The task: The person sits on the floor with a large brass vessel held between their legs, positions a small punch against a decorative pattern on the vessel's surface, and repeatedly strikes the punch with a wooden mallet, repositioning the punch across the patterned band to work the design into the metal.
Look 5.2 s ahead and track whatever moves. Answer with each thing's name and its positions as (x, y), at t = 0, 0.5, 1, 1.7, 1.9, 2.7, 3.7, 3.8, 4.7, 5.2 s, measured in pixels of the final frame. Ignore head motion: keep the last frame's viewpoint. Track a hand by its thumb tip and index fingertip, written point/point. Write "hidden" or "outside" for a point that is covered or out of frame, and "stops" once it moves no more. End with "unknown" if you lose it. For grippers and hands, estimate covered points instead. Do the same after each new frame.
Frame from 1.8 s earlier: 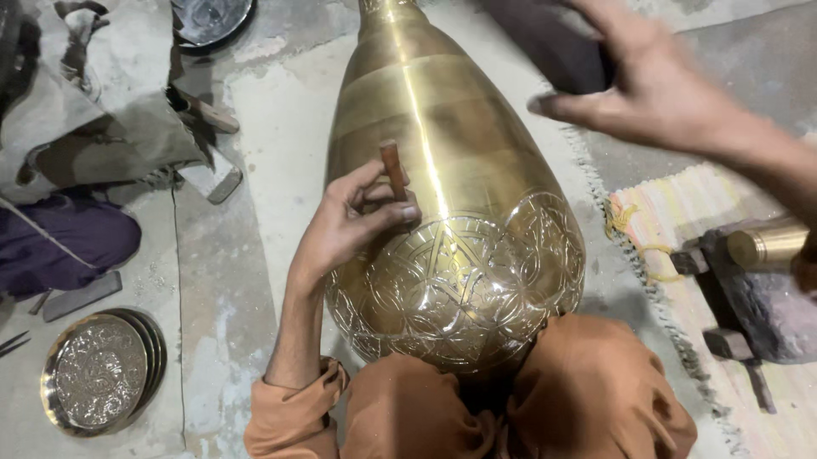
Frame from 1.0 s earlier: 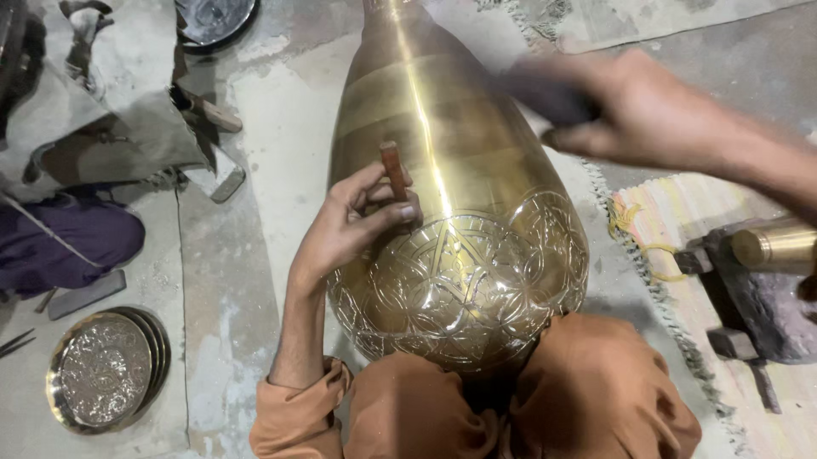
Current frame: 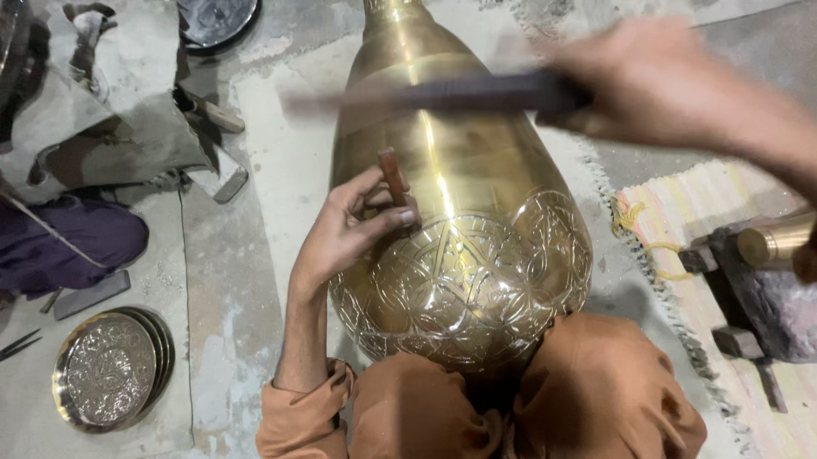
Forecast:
small reddish metal punch: (393, 180) (390, 181) (391, 181) (393, 182) (393, 184) (390, 188) (387, 189) (389, 187) (320, 341) (310, 251)
long dark wooden mallet: (440, 96) (470, 76) (498, 61) (438, 91) (429, 122) (420, 120) (491, 73) (430, 112) (705, 116) (708, 139)
left hand: (408, 216)/(410, 187) (406, 218)/(407, 185) (410, 217)/(411, 192) (408, 216)/(410, 188) (409, 219)/(408, 192) (406, 222)/(405, 193) (408, 225)/(405, 202) (407, 222)/(405, 198) (344, 379)/(348, 345) (336, 267)/(331, 250)
right hand: (546, 122)/(508, 61) (530, 134)/(498, 45) (536, 126)/(510, 32) (546, 111)/(511, 55) (539, 117)/(512, 60) (542, 122)/(483, 65) (513, 115)/(476, 25) (534, 115)/(471, 53) (669, 236)/(681, 202) (687, 251)/(697, 217)

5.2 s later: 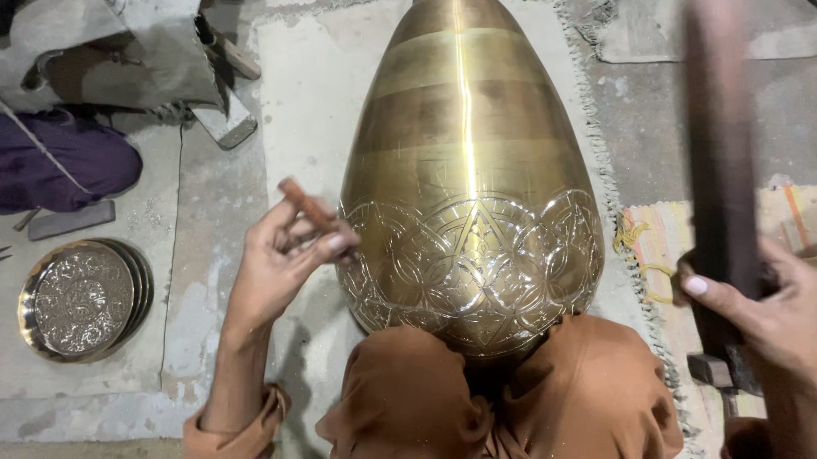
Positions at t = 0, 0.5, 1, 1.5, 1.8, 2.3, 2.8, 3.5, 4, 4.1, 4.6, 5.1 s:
small reddish metal punch: (314, 214) (435, 165) (426, 166) (426, 167) (426, 167) (426, 167) (429, 169) stops
long dark wooden mallet: (723, 172) (723, 124) (565, 75) (649, 28) (653, 25) (591, 38) (571, 77) (503, 107) (670, 40) (493, 125) (648, 49) (613, 52)
left hand: (338, 234)/(335, 216) (458, 205)/(450, 157) (443, 199)/(438, 183) (442, 200)/(442, 178) (441, 200)/(441, 181) (441, 203)/(440, 184) (442, 204)/(442, 179) (441, 208)/(446, 180) (442, 210)/(453, 163) (442, 212)/(454, 168) (439, 210)/(447, 177) (440, 212)/(449, 181)
right hand: (680, 277)/(695, 247) (686, 236)/(719, 196) (679, 117)/(677, 52) (599, 93)/(615, 7) (617, 97)/(632, 8) (606, 109)/(610, 28) (583, 133)/(579, 29) (616, 151)/(614, 97) (617, 122)/(647, 21) (610, 149)/(607, 77) (631, 131)/(638, 30) (599, 128)/(619, 38)

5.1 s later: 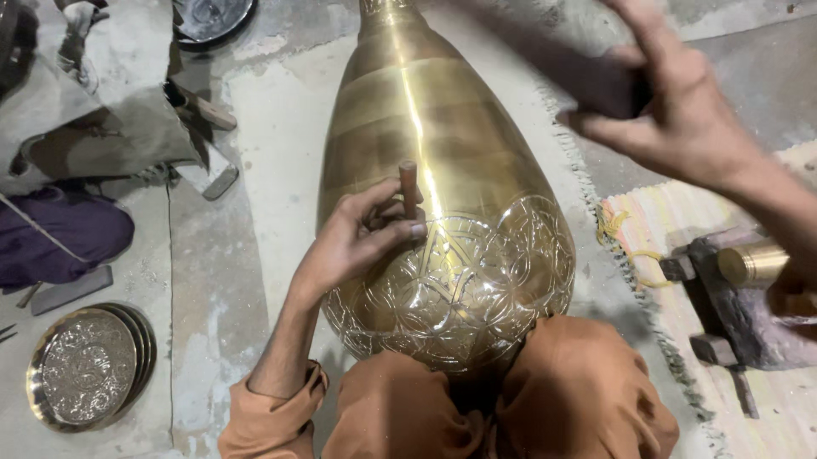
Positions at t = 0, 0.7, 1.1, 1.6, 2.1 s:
small reddish metal punch: (408, 194) (421, 193) (430, 193) (417, 208) (441, 228)
long dark wooden mallet: (555, 57) (485, 148) (543, 154) (684, 130) (624, 170)
left hand: (420, 231)/(424, 199) (426, 231)/(430, 203) (430, 233)/(435, 208) (428, 244)/(428, 210) (432, 252)/(448, 217)
right hand: (557, 129)/(558, 45) (576, 183)/(565, 99) (600, 213)/(583, 133) (678, 241)/(682, 210) (670, 237)/(681, 175)

